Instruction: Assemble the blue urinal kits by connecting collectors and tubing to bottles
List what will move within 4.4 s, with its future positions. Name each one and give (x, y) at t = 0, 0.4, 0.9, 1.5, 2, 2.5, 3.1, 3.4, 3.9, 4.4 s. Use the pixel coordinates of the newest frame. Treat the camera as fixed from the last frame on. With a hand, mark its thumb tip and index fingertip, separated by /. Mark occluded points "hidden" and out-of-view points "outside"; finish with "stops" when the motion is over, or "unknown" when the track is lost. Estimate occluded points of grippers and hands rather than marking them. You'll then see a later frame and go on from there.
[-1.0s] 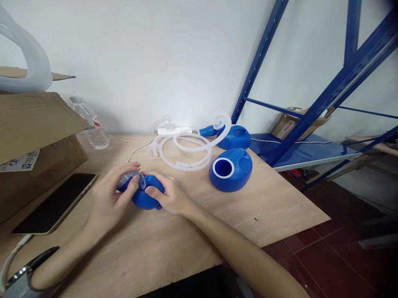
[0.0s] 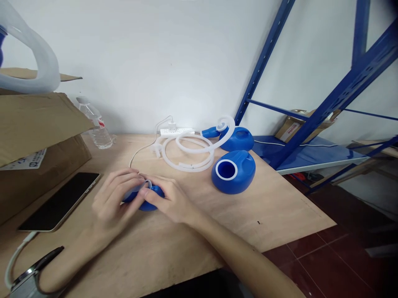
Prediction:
blue urinal collector with handle and clear lid: (146, 198) (144, 198) (146, 198) (149, 200) (150, 202) (146, 198) (155, 178) (146, 176) (147, 179) (134, 170)
left hand: (143, 184)/(145, 182) (146, 187)/(152, 182) (147, 186)/(149, 188) (151, 189)/(156, 189) (140, 192)/(152, 194) (147, 181)/(149, 180) (157, 179)/(143, 152) (150, 180)/(136, 156) (150, 184)/(137, 158) (140, 169)/(120, 152)
right hand: (140, 191)/(132, 180) (143, 194)/(137, 171) (144, 196)/(139, 172) (148, 197)/(140, 171) (148, 201)/(142, 169) (146, 194)/(148, 158) (167, 169)/(167, 163) (157, 175)/(157, 162) (155, 172)/(155, 167) (151, 189)/(150, 169)

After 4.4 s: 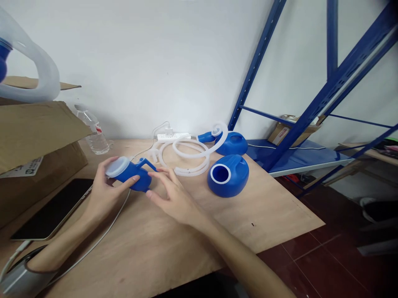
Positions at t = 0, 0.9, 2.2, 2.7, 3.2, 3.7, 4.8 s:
blue urinal collector with handle and clear lid: (131, 175) (149, 183) (143, 176) (143, 179) (138, 187) (146, 190) hidden
translucent coiled tube with cap: (182, 171) (182, 171) (179, 168) (179, 170) (175, 176) (175, 177) (179, 175)
left hand: (137, 174)/(118, 158) (148, 188)/(141, 176) (138, 182)/(131, 169) (134, 177)/(131, 174) (134, 186)/(132, 183) (140, 199)/(144, 181) unknown
right hand: (148, 194)/(147, 173) (199, 187)/(191, 175) (179, 174)/(171, 169) (170, 183)/(172, 178) (169, 188)/(169, 181) (173, 186)/(173, 182) (174, 182)/(178, 181)

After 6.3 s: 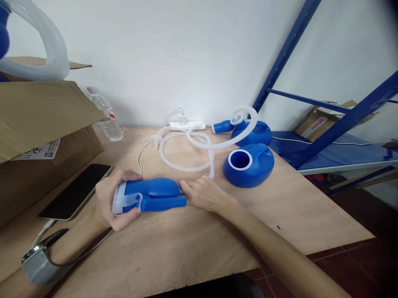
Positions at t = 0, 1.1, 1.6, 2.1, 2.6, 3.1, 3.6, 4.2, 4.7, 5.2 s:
blue urinal collector with handle and clear lid: (152, 195) (146, 186) (150, 180) (136, 164) (133, 162) (127, 157) (128, 158) (123, 159) (131, 170) (134, 170)
translucent coiled tube with cap: (186, 169) (188, 167) (190, 164) (188, 159) (187, 155) (182, 151) (182, 151) (180, 151) (185, 157) (185, 157)
left hand: (141, 199)/(137, 181) (136, 185)/(131, 173) (140, 182)/(136, 170) (125, 165)/(120, 159) (124, 161)/(117, 159) (117, 156)/(111, 158) (117, 157)/(112, 159) (111, 160)/(106, 159) (121, 177)/(113, 163) (122, 176)/(116, 163)
right hand: (175, 194)/(185, 190) (183, 187)/(186, 183) (183, 180)/(180, 168) (206, 164)/(193, 152) (209, 162)/(203, 145) (202, 159)/(197, 150) (202, 156)/(196, 153) (202, 154)/(200, 152) (204, 155)/(200, 153) (204, 160)/(199, 153)

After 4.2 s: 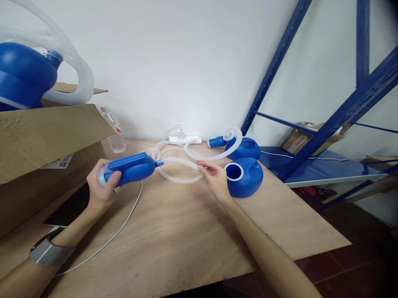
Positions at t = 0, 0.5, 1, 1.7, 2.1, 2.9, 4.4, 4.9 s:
blue urinal collector with handle and clear lid: (130, 169) (137, 179) (139, 179) (146, 184) (150, 191) (154, 193) (166, 203) (168, 200)
translucent coiled tube with cap: (180, 163) (183, 169) (183, 169) (184, 172) stops
left hand: (121, 169)/(115, 169) (128, 185)/(122, 172) (129, 184)/(125, 172) (135, 190)/(132, 177) (139, 197)/(139, 182) (141, 200)/(142, 185) (156, 216)/(157, 202) (155, 208)/(158, 200)
right hand: (198, 166)/(197, 164) (200, 167)/(197, 165) (200, 172)/(195, 165) (191, 175)/(185, 173) (179, 183)/(174, 182) (182, 182)/(173, 181) (178, 181)/(177, 188) (181, 178)/(180, 184)

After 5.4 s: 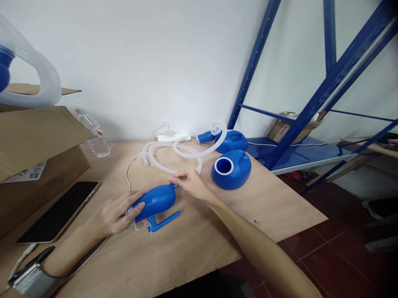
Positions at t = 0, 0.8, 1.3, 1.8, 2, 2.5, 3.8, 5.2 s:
blue urinal collector with handle and clear lid: (155, 202) (148, 196) (146, 198) (149, 199) (150, 199) (149, 197) (134, 178) (145, 184)
translucent coiled tube with cap: (173, 171) (171, 174) (172, 177) (173, 178) (172, 178) (170, 177) (153, 183) (180, 152)
left hand: (139, 211)/(145, 202) (140, 205)/(138, 191) (132, 206)/(136, 189) unknown
right hand: (166, 178)/(166, 182) (176, 186)/(167, 177) (175, 187)/(177, 187) (174, 188)/(178, 186) (174, 188)/(174, 184) (172, 187)/(166, 174) (188, 191)/(175, 177) (227, 175)/(229, 152)

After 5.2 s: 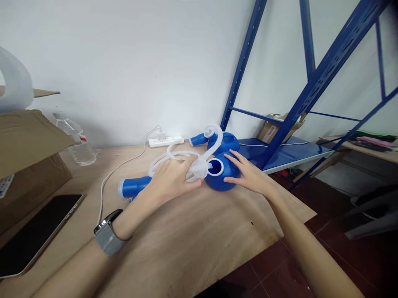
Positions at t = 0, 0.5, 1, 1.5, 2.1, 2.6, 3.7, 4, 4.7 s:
translucent coiled tube with cap: (174, 157) (174, 156) (175, 158) (174, 160) (170, 169) (165, 167) (165, 167) (165, 164) (160, 160)
blue urinal bottle with white rim: (223, 172) (207, 187) (206, 193) (206, 197) (204, 197) stops
left hand: (198, 177)/(197, 157) (176, 179)/(181, 164) (170, 188)/(171, 172) (167, 187)/(170, 174) (155, 176)/(159, 167) (153, 177)/(154, 178) (157, 177)/(158, 178) (151, 178)/(157, 172) (159, 182)/(152, 182)
right hand: (223, 178)/(223, 154) (193, 178)/(200, 169) (196, 196)/(184, 167) (196, 195)/(183, 176) (195, 198)/(182, 176) (195, 199)/(181, 177) (194, 198)/(181, 176) (196, 195)/(185, 159) (194, 196)/(182, 169)

